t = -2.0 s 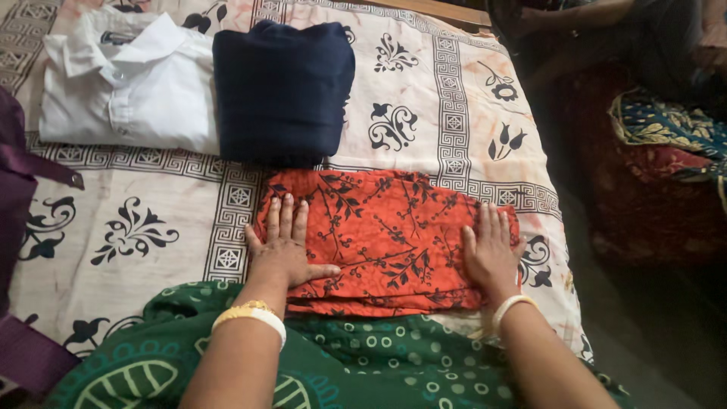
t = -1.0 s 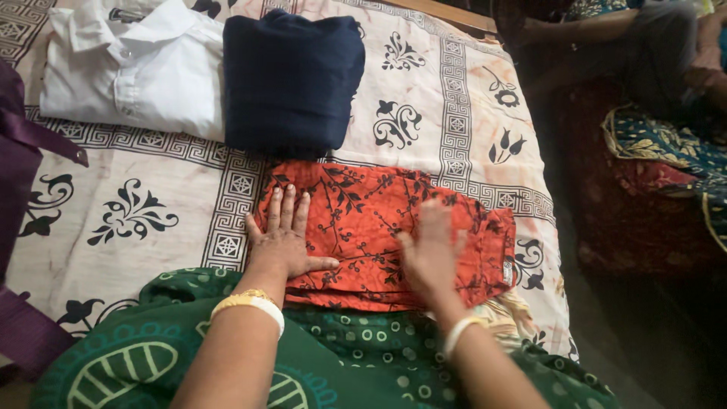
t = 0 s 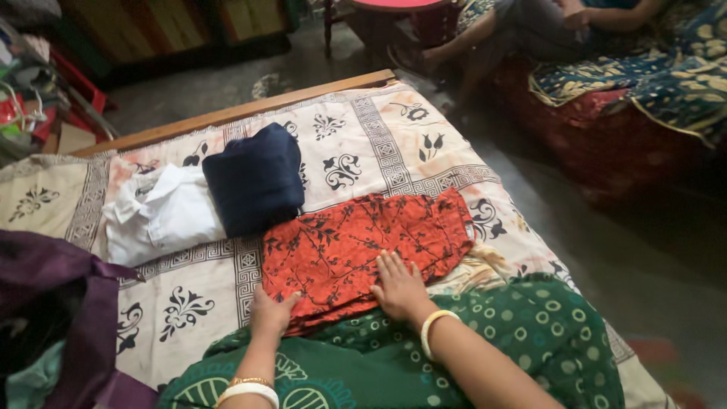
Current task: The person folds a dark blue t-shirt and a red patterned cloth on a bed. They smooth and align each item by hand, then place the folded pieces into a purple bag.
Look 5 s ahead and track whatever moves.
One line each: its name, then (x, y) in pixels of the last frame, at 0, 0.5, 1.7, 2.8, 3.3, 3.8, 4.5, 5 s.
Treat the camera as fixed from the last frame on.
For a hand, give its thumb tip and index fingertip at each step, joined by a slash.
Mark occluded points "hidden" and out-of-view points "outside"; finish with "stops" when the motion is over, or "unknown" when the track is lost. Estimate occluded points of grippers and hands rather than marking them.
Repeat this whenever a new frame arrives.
red patterned cloth: (361, 256) (359, 250) (394, 243) (400, 241) (403, 243) (414, 238) (412, 246) (410, 239)
left hand: (300, 296)/(265, 285) (291, 291)/(285, 279) (414, 294)/(395, 253) (334, 303)/(328, 286) (334, 302)/(326, 287) (386, 279)/(376, 248) (403, 318)/(390, 285) (384, 276)/(375, 225)
right hand: (373, 287)/(380, 256) (361, 288)/(372, 259) (424, 216)/(390, 223) (432, 230)/(431, 214) (451, 228)/(461, 213) (388, 246)/(407, 218) (389, 236)/(407, 210) (393, 235)/(410, 210)

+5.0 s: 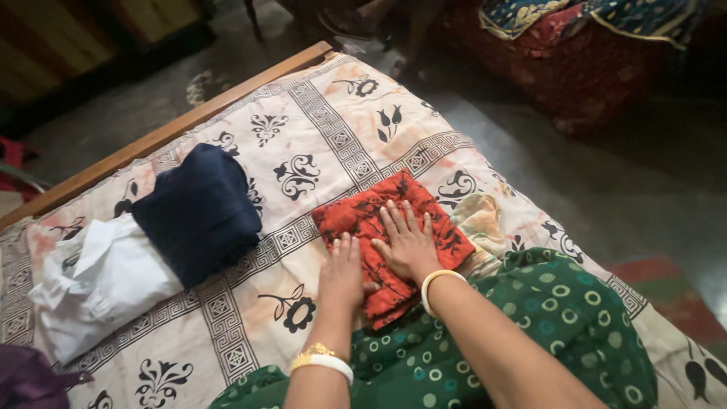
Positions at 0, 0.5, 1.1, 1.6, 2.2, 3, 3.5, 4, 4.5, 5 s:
red patterned cloth: (392, 244) (386, 242) (389, 246) (371, 233) (317, 250) (151, 216) (136, 255) stops
left hand: (376, 288)/(351, 235) (376, 289)/(334, 219) (370, 282)/(319, 269) (360, 258)/(351, 244) (258, 297)/(268, 265) (126, 267)/(77, 267) outside outside outside outside

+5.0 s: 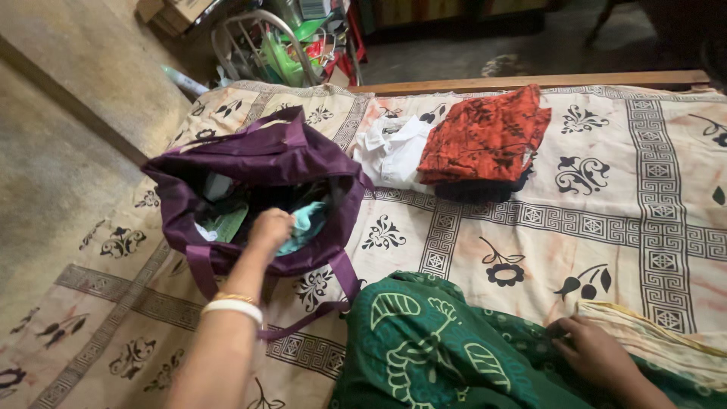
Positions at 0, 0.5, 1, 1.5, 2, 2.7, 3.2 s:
light turquoise and maroon garment: (301, 227) (583, 207) (698, 399) (669, 384) (665, 390) (703, 389) (715, 362)
left hand: (294, 216)/(293, 221) (509, 134)/(527, 128) (559, 362)/(548, 317) (553, 368)/(531, 316) (537, 340)/(525, 327) (530, 313)/(517, 308) outside/(677, 378)
right hand: (551, 342)/(553, 335) (550, 330)/(559, 302) (623, 351)/(633, 304) (621, 349)/(617, 315) (632, 352)/(616, 329) (645, 342)/(632, 321) (648, 315)/(663, 316)

